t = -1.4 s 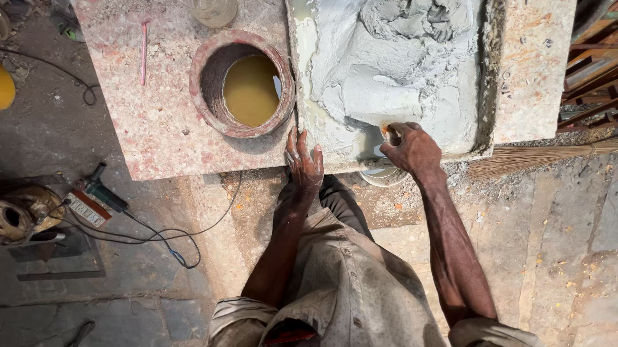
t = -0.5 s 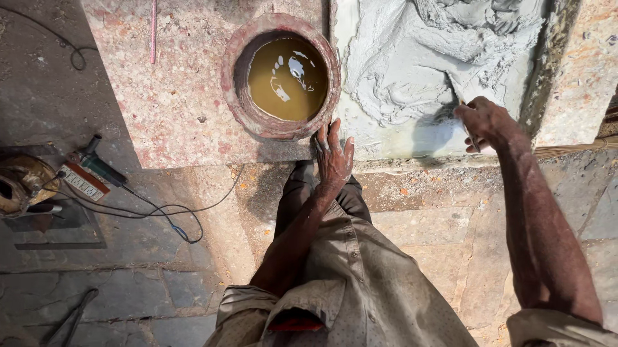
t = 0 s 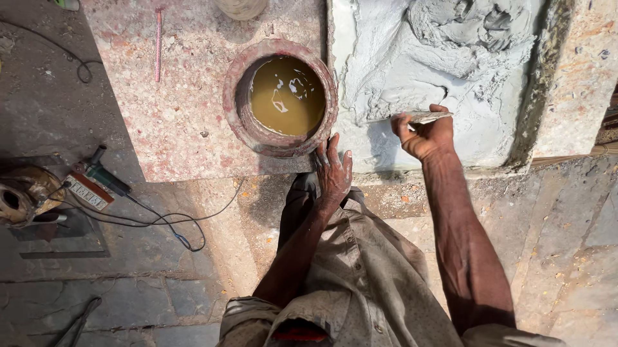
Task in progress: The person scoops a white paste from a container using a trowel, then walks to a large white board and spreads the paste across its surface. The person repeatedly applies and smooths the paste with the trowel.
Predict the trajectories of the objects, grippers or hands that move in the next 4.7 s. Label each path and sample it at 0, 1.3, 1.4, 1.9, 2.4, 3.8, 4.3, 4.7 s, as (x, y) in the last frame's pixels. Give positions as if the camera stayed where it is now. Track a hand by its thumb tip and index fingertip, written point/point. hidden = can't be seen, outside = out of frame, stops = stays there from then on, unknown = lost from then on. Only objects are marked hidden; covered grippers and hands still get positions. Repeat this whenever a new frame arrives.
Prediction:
wide T-shaped metal trowel: (417, 117) (415, 118) (417, 134) (427, 113) (437, 124) (438, 128) (455, 101) (449, 131)
left hand: (350, 152)/(336, 133) (345, 152)/(333, 135) (341, 151)/(329, 134) (342, 151)/(331, 135) (345, 156)/(335, 137) (338, 146)/(327, 129) (338, 149)/(328, 132) (347, 151)/(332, 131)
right hand: (430, 108)/(401, 113) (405, 142)/(420, 118) (416, 163)/(427, 139) (426, 144)/(435, 124) (450, 107)/(425, 117) (435, 151)/(449, 125) (443, 131)/(461, 107) (444, 165)/(461, 136)

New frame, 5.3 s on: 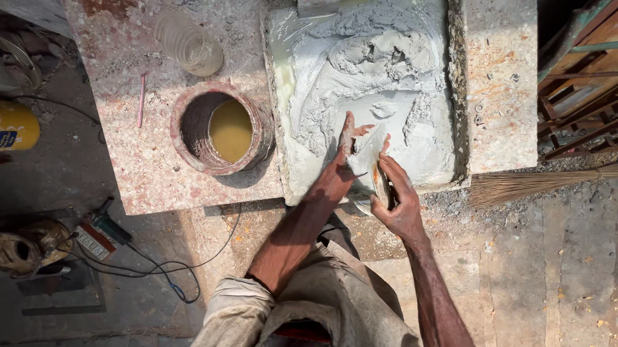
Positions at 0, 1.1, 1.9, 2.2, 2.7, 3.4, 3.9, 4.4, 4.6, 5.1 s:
wide T-shaped metal trowel: (375, 162) (407, 166) (367, 134) (389, 107) (368, 144) (400, 137) (416, 100) (405, 134) (389, 129) (426, 157)
lump of white paste: (359, 152) (342, 120) (304, 206) (300, 210) (308, 208) (307, 209) (303, 211) (303, 212) (309, 205) (330, 164)
left hand: (348, 108)/(379, 121) (343, 71)/(390, 91) (285, 180)/(315, 172) (290, 182)/(318, 175) (295, 177)/(326, 171) (291, 179)/(326, 173) (292, 181)/(323, 177) (296, 176)/(325, 173) (297, 176)/(324, 171) (328, 137)/(339, 130)
right hand: (374, 198)/(381, 162) (411, 182)/(390, 157) (360, 172)/(371, 149) (379, 145)/(392, 124) (363, 168)/(371, 146) (401, 127)/(394, 142) (420, 103)/(420, 98) (402, 163)/(415, 137) (378, 163)/(389, 136) (432, 179)/(434, 150)

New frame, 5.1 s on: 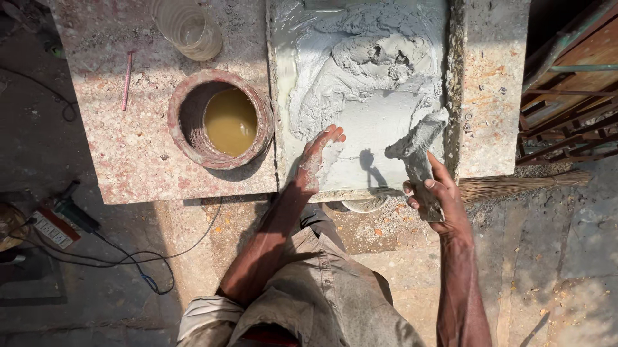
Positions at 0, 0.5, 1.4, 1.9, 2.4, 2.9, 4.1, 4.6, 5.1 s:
wide T-shaped metal trowel: (419, 160) (404, 145) (395, 159) (373, 117) (396, 130) (437, 143) (362, 172) (392, 181) (419, 160)
lump of white paste: (324, 160) (364, 141) (339, 159) (299, 172) (308, 158) (344, 145) (343, 152) (375, 153) (411, 127)
left hand: (326, 133)/(335, 127) (349, 111)/(381, 106) (319, 123)/(360, 115) (277, 144)/(310, 137) (293, 130)/(316, 129) (330, 107)/(371, 109) (360, 90)/(381, 113) (322, 87)/(393, 99) (307, 87)/(337, 79)
right hand: (424, 181)/(426, 153) (403, 184)/(409, 147) (413, 182)/(392, 161) (366, 148)/(377, 124) (403, 167)/(412, 141) (458, 176)/(433, 136) (382, 171)/(359, 162) (412, 176)/(371, 172) (444, 179)/(409, 155)

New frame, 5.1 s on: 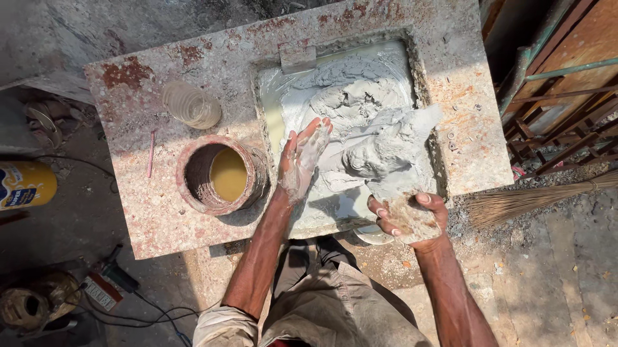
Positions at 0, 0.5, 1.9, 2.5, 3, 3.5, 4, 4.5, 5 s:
wide T-shaped metal trowel: (398, 181) (328, 184) (462, 321) outside outside outside outside outside outside
lump of white paste: (384, 152) (321, 164) (378, 236) outside outside outside outside outside outside
left hand: (290, 133)/(318, 122) (301, 151)/(332, 134) (374, 202)/(415, 215) outside outside outside outside outside outside
right hand: (423, 196)/(389, 178) (347, 230)/(339, 186) (448, 344)/(462, 314) outside outside outside outside outside outside

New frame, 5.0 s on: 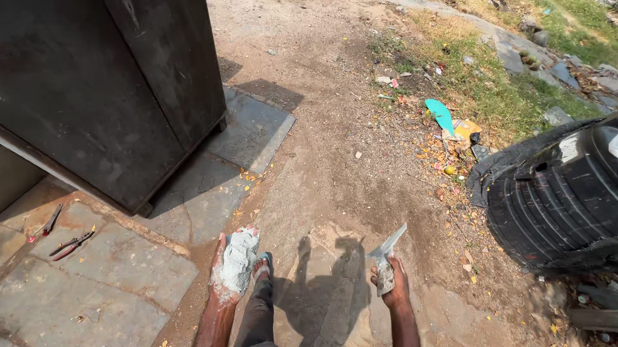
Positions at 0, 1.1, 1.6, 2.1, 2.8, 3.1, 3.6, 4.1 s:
wide T-shaped metal trowel: (385, 256) (337, 59) (298, 8) outside outside outside outside outside
lump of white paste: (238, 262) (252, 32) outside outside outside outside outside outside
left hand: (222, 238)/(243, 229) (238, 20)/(249, 20) outside outside outside outside outside outside
right hand: (392, 257)/(387, 255) (338, 52)/(332, 61) (306, 14)/(302, 23) outside outside outside outside outside

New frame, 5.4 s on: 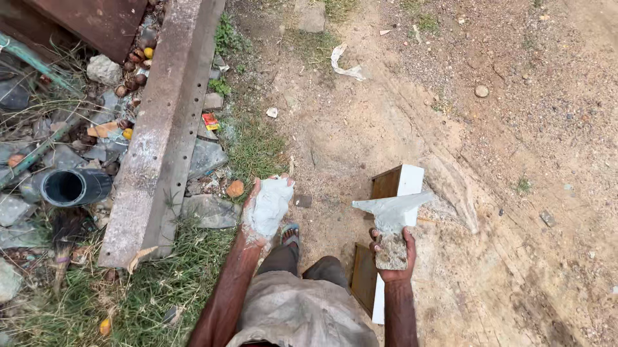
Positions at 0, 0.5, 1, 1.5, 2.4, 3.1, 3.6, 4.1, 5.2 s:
wide T-shaped metal trowel: (391, 220) (436, 74) (461, 6) outside hidden outside outside outside outside
lump of white paste: (269, 206) (328, 39) outside outside outside outside outside outside outside
left hand: (255, 183)/(275, 179) (314, 11)/(332, 14) outside outside outside outside outside outside outside
right hand: (407, 229)/(391, 220) (452, 74)/(435, 73) outside/(459, 1) outside outside outside outside outside outside

